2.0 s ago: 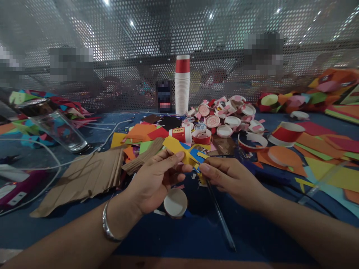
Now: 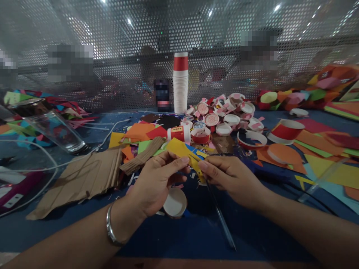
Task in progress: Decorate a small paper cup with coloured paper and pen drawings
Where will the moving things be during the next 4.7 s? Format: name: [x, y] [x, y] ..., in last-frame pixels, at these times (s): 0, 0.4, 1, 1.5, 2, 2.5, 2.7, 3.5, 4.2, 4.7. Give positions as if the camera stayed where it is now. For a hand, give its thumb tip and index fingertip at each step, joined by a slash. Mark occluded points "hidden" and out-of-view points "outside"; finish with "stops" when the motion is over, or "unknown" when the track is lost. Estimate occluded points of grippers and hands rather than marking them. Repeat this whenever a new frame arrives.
yellow paper piece: [183, 154] [187, 157] [189, 159] [191, 162] [196, 166] [203, 175] [205, 182] [194, 174] [197, 164] [197, 161]
small dark thread snips: [196, 160] [195, 161] [195, 162] [195, 162] [195, 162] [196, 163] [196, 162] [208, 169] [213, 166] [212, 166]
left hand: [193, 158]/[184, 161] [198, 162]/[191, 163] [195, 160]/[190, 162] [199, 163]/[194, 165] [202, 163]/[197, 167] [206, 167]/[198, 172] [208, 171]/[199, 176] [200, 169]/[193, 171] [200, 169]/[199, 171] [204, 168]/[199, 171]
right hand: [197, 163]/[211, 180] [196, 163]/[210, 182] [195, 163]/[210, 181] [194, 165]/[206, 183] [196, 163]/[208, 183] [197, 164]/[207, 185] [197, 163]/[205, 184] [201, 178]/[199, 174] [194, 178]/[202, 174] [194, 177]/[202, 172]

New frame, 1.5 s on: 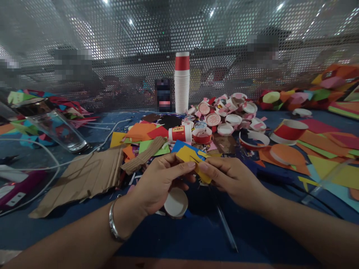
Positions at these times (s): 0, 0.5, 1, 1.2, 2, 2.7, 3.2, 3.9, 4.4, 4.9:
yellow paper piece: [193, 162] [198, 166] [204, 175] [207, 182] [195, 173] [198, 164] [198, 161] [200, 170] [198, 161] [196, 159]
small dark thread snips: [196, 161] [197, 162] [197, 162] [198, 162] [209, 168] [214, 166] [214, 166] [215, 158] [217, 155] [210, 159]
left hand: [200, 163]/[196, 165] [204, 163]/[198, 167] [208, 167]/[199, 172] [210, 171]/[200, 175] [202, 169]/[194, 171] [201, 168]/[201, 171] [205, 168]/[201, 171] [200, 177]/[196, 187] [198, 162]/[191, 165] [197, 161]/[188, 163]
right hand: [196, 165]/[208, 184] [198, 163]/[210, 183] [198, 164]/[208, 185] [198, 163]/[206, 184] [203, 178]/[200, 174] [195, 178]/[204, 174] [196, 177]/[203, 172] [201, 172]/[206, 169] [203, 166]/[206, 164] [202, 164]/[208, 172]

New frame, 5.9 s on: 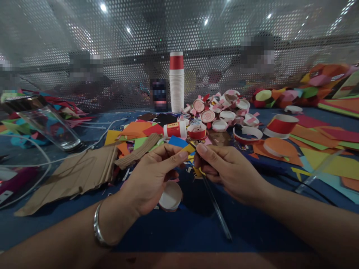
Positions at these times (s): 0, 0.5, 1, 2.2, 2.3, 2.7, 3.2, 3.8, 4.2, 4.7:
yellow paper piece: [187, 149] [177, 154] [179, 158] [178, 157] stops
small dark thread snips: [194, 146] [192, 155] [190, 159] stops
left hand: [192, 152]/[183, 158] [183, 153]/[178, 154] [187, 160]/[179, 163] [184, 156]/[175, 157] [184, 155]/[175, 156] [187, 154]/[176, 157] [186, 155]/[175, 157] [184, 155]/[175, 156] stops
right hand: [195, 143]/[197, 169] [192, 152]/[201, 175] [189, 160]/[201, 181] [190, 160]/[199, 182] [190, 158]/[200, 181] stops

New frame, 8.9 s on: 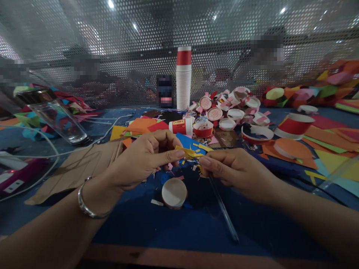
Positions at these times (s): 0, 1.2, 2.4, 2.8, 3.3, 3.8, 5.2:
yellow paper piece: [185, 152] [185, 152] [184, 152] [182, 149] [185, 152] [185, 152] [179, 148]
left hand: [189, 153]/[181, 154] [190, 153]/[180, 153] [188, 153]/[180, 155] [187, 151]/[178, 150] [189, 154]/[180, 154] [193, 154]/[182, 154] [185, 149]/[176, 148]

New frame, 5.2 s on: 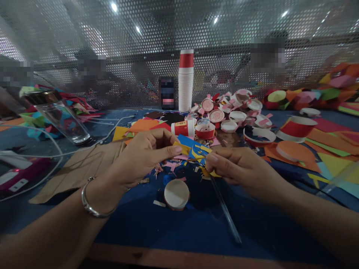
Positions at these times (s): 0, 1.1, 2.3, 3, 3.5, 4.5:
yellow paper piece: [182, 149] [197, 152] [187, 149] [197, 155] [188, 158] [200, 163]
small dark thread snips: [200, 160] [213, 150] [201, 156] [207, 153] [212, 147] [218, 149]
left hand: [188, 150]/[179, 149] [200, 158]/[203, 151] [189, 151]/[198, 149] [199, 161]/[188, 129] [194, 153]/[188, 140] [197, 154]/[193, 163]
right hand: [204, 155]/[213, 176] [200, 160]/[205, 165] [204, 152]/[211, 179] [204, 150]/[208, 178] [213, 140]/[213, 166] [197, 162]/[207, 163]

